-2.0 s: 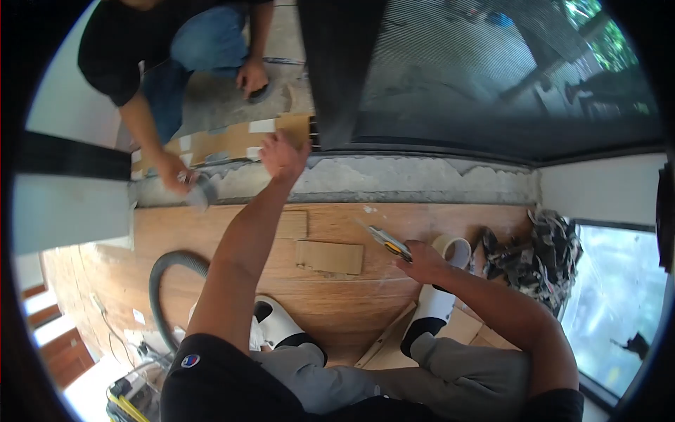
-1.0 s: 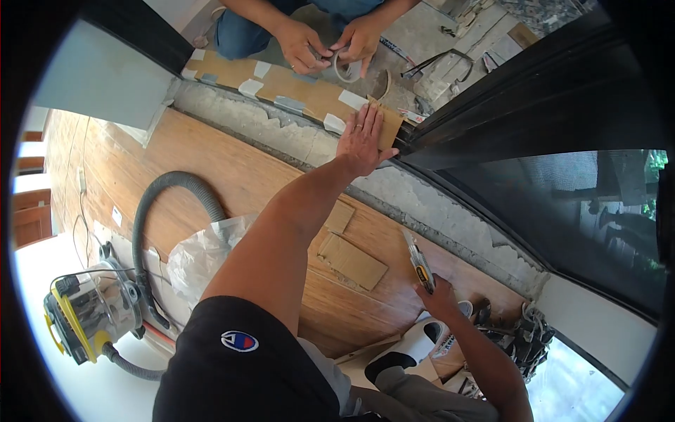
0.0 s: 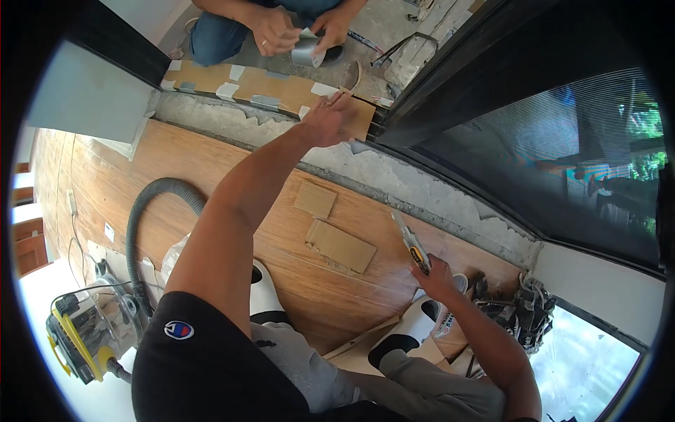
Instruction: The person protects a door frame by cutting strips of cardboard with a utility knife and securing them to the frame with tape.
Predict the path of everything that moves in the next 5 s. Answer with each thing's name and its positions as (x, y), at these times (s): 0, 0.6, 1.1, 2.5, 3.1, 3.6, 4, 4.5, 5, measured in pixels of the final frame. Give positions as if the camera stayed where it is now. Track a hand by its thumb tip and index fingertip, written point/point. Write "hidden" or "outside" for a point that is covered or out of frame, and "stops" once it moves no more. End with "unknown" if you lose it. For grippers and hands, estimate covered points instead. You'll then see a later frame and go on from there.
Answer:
left hand: (348, 131)/(354, 106) (346, 138)/(351, 128) (343, 137)/(348, 122) (365, 131)/(344, 110) (366, 131)/(344, 117) (365, 136)/(344, 112) stops

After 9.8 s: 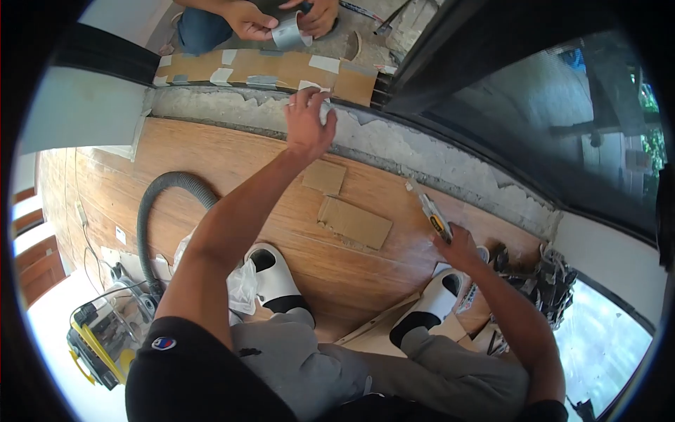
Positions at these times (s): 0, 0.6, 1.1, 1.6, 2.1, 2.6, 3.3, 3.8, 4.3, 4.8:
yellow and gray utility knife: (435, 217) (419, 207) (414, 205) (417, 206) (406, 193) (413, 195) (368, 162) (347, 154) (340, 154) (336, 152)
small brown cardboard square: (324, 176) (324, 176) (327, 151) (338, 161) (330, 136) (358, 93) (297, 157) (302, 160) (301, 161) (295, 165)
left hand: (331, 114)/(324, 90) (311, 191)/(325, 154) (335, 171)/(321, 141) (342, 158)/(338, 152) (342, 140)/(341, 138) (359, 89)/(358, 92) (323, 162)/(322, 169) (324, 163)/(308, 152) (330, 166)/(311, 150) (329, 166)/(308, 149)
right hand: (432, 237)/(445, 235) (414, 225)/(429, 226) (408, 222)/(424, 223) (409, 222)/(423, 222) (400, 209)/(411, 213) (407, 210)/(417, 217) (370, 179)/(383, 182) (360, 166)/(365, 155) (355, 165)/(360, 154) (352, 162)/(357, 152)

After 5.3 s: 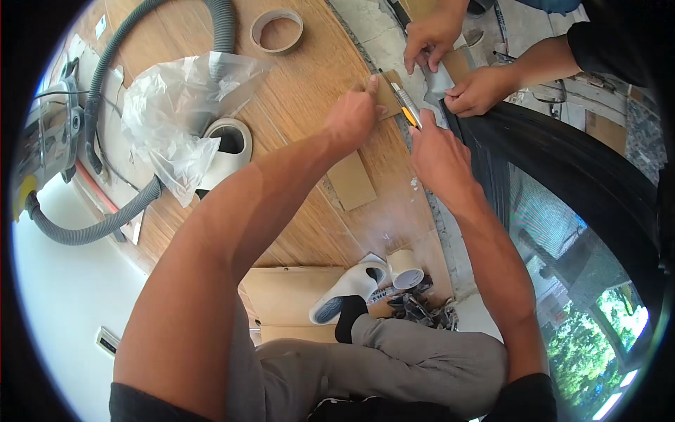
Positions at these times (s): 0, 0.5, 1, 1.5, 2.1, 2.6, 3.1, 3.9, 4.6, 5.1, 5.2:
yellow and gray utility knife: (407, 109) (408, 111) (408, 109) (402, 96) (406, 111) (418, 134) (419, 148) (395, 224) stops
small brown cardboard square: (387, 94) (388, 94) (389, 93) (388, 94) (389, 93) (392, 94) (394, 97) (429, 193) (438, 120) (467, 94) (468, 95)
narrow cardboard scrap: hidden hidden hidden hidden hidden hidden hidden (416, 195) (441, 220) (455, 236) (455, 236)
left hand: (383, 110)/(372, 78) (384, 110)/(372, 79) (384, 107)/(371, 80) (387, 112)/(374, 80) (385, 113)/(373, 82) (387, 109)/(374, 80) (389, 111)/(376, 82) (430, 192)/(434, 184) (449, 109)/(452, 103) (474, 81)/(470, 76) (475, 84)/(471, 75)
right hand: (416, 131)/(425, 129) (414, 136)/(425, 133) (415, 130)/(424, 125) (415, 120)/(423, 114) (423, 137)/(427, 128) (429, 157)/(434, 147) (431, 174)/(436, 165) (453, 200)/(453, 186) (421, 238)/(444, 218) (407, 247)/(424, 230) (407, 247)/(422, 230)

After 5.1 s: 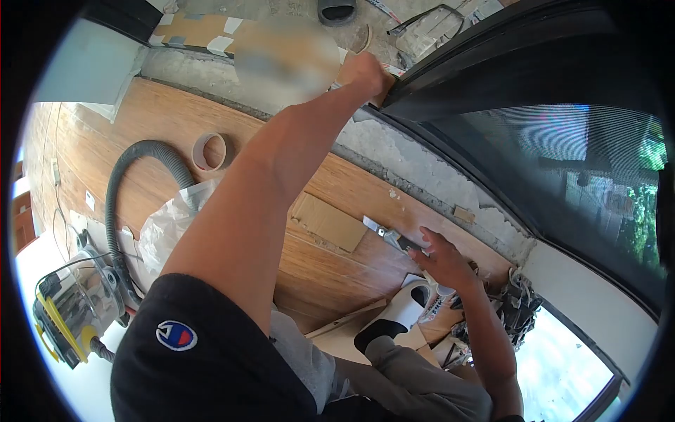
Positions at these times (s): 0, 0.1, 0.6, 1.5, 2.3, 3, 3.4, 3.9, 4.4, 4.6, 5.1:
left hand: (380, 74)/(374, 73) (381, 76)/(374, 71) (365, 105)/(386, 71) (368, 104)/(386, 69) (376, 103)/(387, 68) (369, 106)/(390, 71) (375, 107)/(397, 77) (378, 102)/(394, 76) (388, 82)/(371, 83) (389, 91)/(369, 95) (388, 98)/(369, 86)
right hand: (412, 253)/(423, 228) (413, 253)/(424, 229) (411, 251)/(421, 229) (406, 254)/(416, 235) (404, 252)/(412, 232) (402, 254)/(410, 233) stops

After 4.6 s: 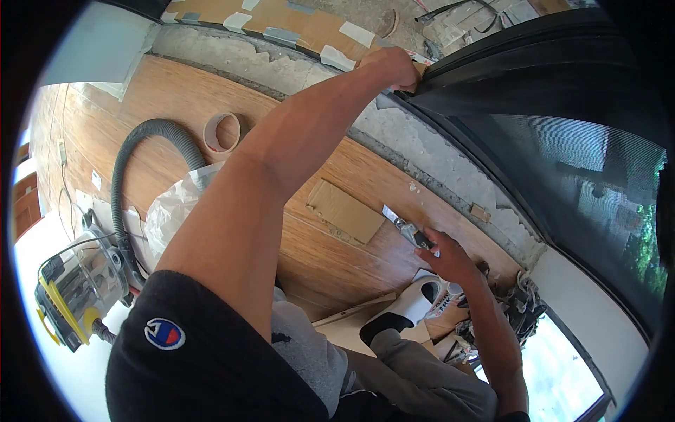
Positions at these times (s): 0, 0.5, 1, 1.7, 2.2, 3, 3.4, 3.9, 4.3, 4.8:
narrow cardboard scrap: (480, 212) (480, 212) (480, 212) (480, 212) (480, 212) (480, 212) (480, 212) (481, 204) (392, 214) hidden
left hand: (416, 80)/(395, 83) (416, 87)/(395, 73) (415, 80)/(398, 77) (412, 79)/(399, 80) (404, 90)/(407, 78) (389, 102)/(390, 85) (349, 151)/(350, 148) (340, 157)/(342, 151) (389, 226)/(383, 226) (334, 206)/(331, 200)
right hand: (418, 251)/(426, 229) (416, 249)/(422, 227) (416, 250)/(424, 227) (419, 235)/(426, 219) (423, 238)/(431, 220) (465, 227)/(466, 222) (486, 224)/(492, 214) (480, 210)/(488, 203) (388, 230)/(400, 221) (425, 237)/(432, 228)

